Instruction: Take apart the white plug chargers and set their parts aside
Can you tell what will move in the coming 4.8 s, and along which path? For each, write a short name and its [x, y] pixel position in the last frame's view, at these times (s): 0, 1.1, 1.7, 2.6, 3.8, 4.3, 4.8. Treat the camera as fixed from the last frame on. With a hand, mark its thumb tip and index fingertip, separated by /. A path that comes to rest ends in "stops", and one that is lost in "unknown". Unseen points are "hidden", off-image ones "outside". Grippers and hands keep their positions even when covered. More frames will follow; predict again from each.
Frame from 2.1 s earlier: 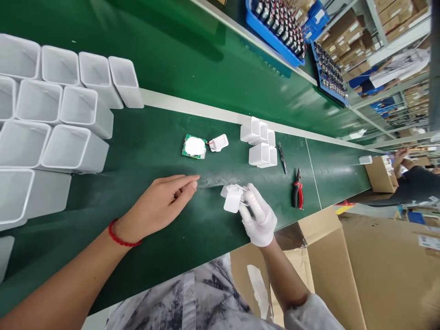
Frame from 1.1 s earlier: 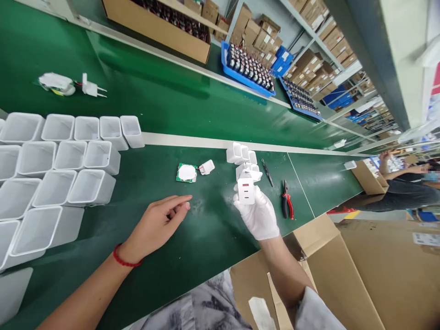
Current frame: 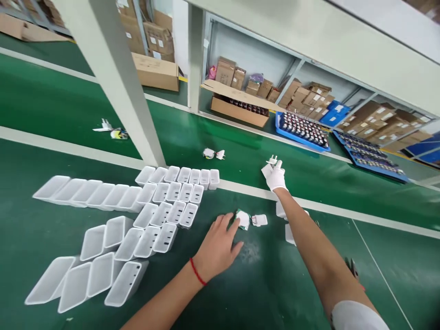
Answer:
circuit board with white plug cap: [212, 154] [250, 174] [271, 247] [244, 246] [244, 247] [245, 249] [236, 250]
white charger shell: [214, 178] [215, 177] [232, 240] [235, 249] [235, 251] [236, 253] [230, 247]
left hand: [249, 240]/[251, 220] [230, 188]/[230, 184] [246, 270]/[248, 235] [245, 262]/[250, 236] [247, 264]/[251, 236] [247, 266]/[253, 237] [252, 260]/[242, 233]

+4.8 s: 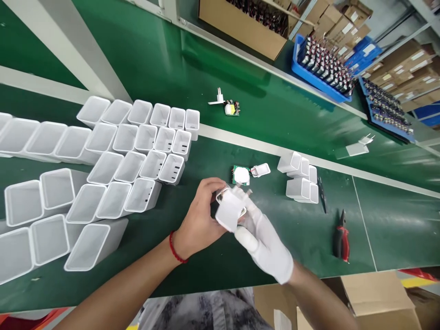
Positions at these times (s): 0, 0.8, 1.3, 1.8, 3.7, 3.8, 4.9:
circuit board with white plug cap: [230, 209] [233, 199] [234, 201] [236, 199] [289, 118] stops
white charger shell: [223, 204] [229, 205] [232, 207] [233, 206] [282, 125] stops
circuit board with white plug cap: [230, 107] [230, 107] [230, 107] [230, 107] [324, 129] [325, 134] [248, 216]
white charger shell: [172, 170] [172, 170] [172, 170] [172, 170] [184, 172] [202, 180] [228, 211]
left hand: [250, 218]/[239, 189] [242, 213]/[247, 192] [242, 206]/[247, 189] [239, 205]/[245, 186] [192, 182]/[195, 186] [208, 190]/[207, 197] [253, 226]/[251, 197]
right hand: [249, 230]/[250, 192] [244, 218]/[237, 201] [247, 215]/[237, 191] [247, 208]/[234, 200] [335, 128]/[356, 112] [344, 132]/[361, 116] [264, 229]/[269, 179]

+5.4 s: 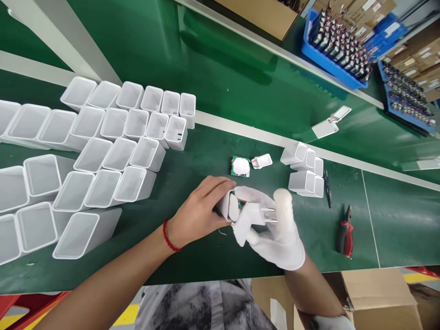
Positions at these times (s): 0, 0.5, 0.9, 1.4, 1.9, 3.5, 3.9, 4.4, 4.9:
circuit board with white plug cap: [232, 205] [225, 205] [231, 203] [221, 209] [230, 200] hidden [305, 110] stops
white charger shell: [225, 206] [229, 198] [223, 195] [219, 199] [223, 200] [279, 118] [297, 120] stops
circuit board with white plug cap: hidden hidden hidden hidden hidden hidden [102, 32] [122, 93] [238, 194]
white charger shell: [176, 131] [176, 131] [176, 131] [176, 131] [176, 131] [189, 151] [227, 176] [220, 176] [221, 186]
left hand: [243, 211]/[250, 191] [246, 216]/[250, 181] [239, 205]/[244, 182] [239, 202]/[244, 184] [239, 203]/[247, 187] [186, 164]/[195, 159] [226, 191]/[227, 183] [225, 188]/[225, 160] [234, 206]/[244, 177]

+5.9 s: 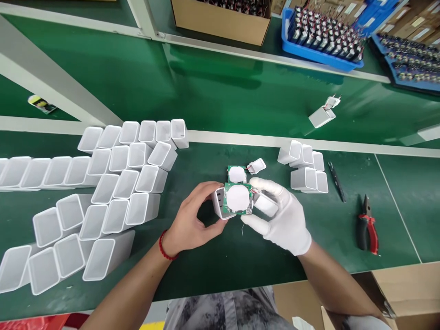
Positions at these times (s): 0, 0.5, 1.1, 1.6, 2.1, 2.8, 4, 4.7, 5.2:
circuit board with white plug cap: [238, 198] [238, 209] [237, 211] [229, 198] [227, 201] [226, 209] [225, 187] [209, 93] [190, 68]
white charger shell: [221, 203] [228, 207] [228, 208] [220, 204] [216, 204] [216, 204] [243, 201] [252, 125] hidden
white charger shell: [162, 155] [162, 155] [162, 155] [162, 155] [162, 155] [162, 155] [162, 155] [162, 155] [162, 164]
white charger shell: [151, 179] [151, 179] [151, 179] [151, 179] [151, 179] [151, 179] [151, 179] [151, 179] [127, 191]
left hand: [235, 219]/[236, 189] [238, 223]/[244, 194] [238, 224]/[246, 196] [244, 222]/[229, 195] [231, 214]/[235, 186] [230, 215]/[235, 188] [233, 207]/[231, 182] [212, 191]/[215, 177] [172, 189]/[177, 166]
right hand: [254, 216]/[262, 181] [260, 220]/[253, 201] [260, 225]/[248, 204] [237, 227]/[240, 187] [238, 222]/[225, 202] [237, 221]/[229, 198] [267, 184]/[252, 178] [273, 122]/[281, 104] [250, 116]/[259, 91]

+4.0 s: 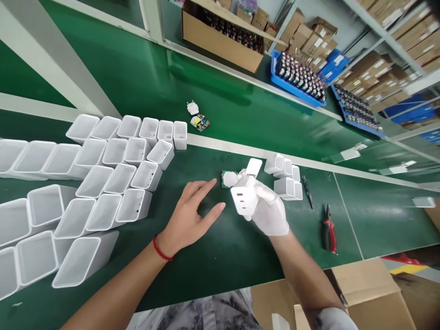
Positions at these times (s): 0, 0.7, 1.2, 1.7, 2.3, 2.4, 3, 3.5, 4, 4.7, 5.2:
circuit board with white plug cap: [249, 178] [261, 126] [339, 154] stops
white charger shell: [243, 199] [253, 138] hidden hidden [333, 159] stops
circuit board with white plug cap: [199, 120] [199, 120] [199, 120] [231, 129] [231, 207] [232, 208] [232, 207] [234, 207] [213, 209] [221, 203] [222, 203]
white charger shell: [161, 154] [161, 154] [160, 161] [200, 181] [217, 210] [219, 209] [219, 210] [221, 211] [222, 204] [219, 209] [222, 211]
white charger shell: [146, 175] [146, 175] [117, 186] [154, 190] stops
left hand: [230, 206]/[229, 183] [211, 191]/[216, 177] [171, 186]/[179, 163] [204, 193]/[207, 194] [238, 222]/[239, 195] [239, 222]/[238, 192] [238, 223]/[239, 195] [237, 224]/[241, 197] [235, 220]/[235, 188] [233, 212]/[237, 195] [229, 209]/[234, 191]
right hand: [263, 187]/[248, 181] [267, 136]/[274, 122] [246, 128]/[256, 108] [255, 128]/[273, 108] [252, 227]/[278, 173] [251, 228]/[279, 174] [248, 230]/[273, 182] [246, 230]/[268, 188] [229, 217]/[228, 188] [234, 216]/[224, 201] [230, 219]/[223, 207]

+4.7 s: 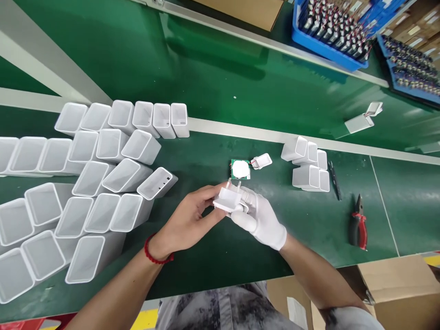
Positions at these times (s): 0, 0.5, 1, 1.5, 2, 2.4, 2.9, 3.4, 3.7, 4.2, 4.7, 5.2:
circuit board with white plug cap: [228, 199] [230, 198] [235, 204] [244, 181] [249, 155] [233, 198] [237, 218] [285, 203] [321, 191] [283, 143] [244, 90] [262, 91]
white charger shell: [227, 204] [230, 205] [229, 204] [235, 198] [257, 181] [231, 211] [247, 226] [279, 211] [300, 201] [279, 161] [243, 105] [261, 106]
white charger shell: [157, 183] [157, 183] [157, 183] [157, 183] [165, 176] [146, 190] [146, 190] [146, 190] [146, 190] [174, 185] [188, 208] [201, 196]
left hand: [242, 211]/[247, 189] [238, 207]/[243, 184] [237, 212]/[247, 192] [236, 204]/[235, 177] [190, 185]/[187, 168] [218, 196]/[220, 180] [216, 192]/[218, 183] [216, 190]/[220, 183] [208, 190]/[212, 177] [196, 193]/[208, 177] [209, 215]/[222, 180] [224, 207]/[221, 179]
right hand: [243, 216]/[232, 196] [239, 219]/[230, 203] [243, 213]/[234, 201] [252, 203]/[246, 179] [281, 167]/[265, 157] [255, 211]/[251, 193] [269, 231]/[268, 219] unknown

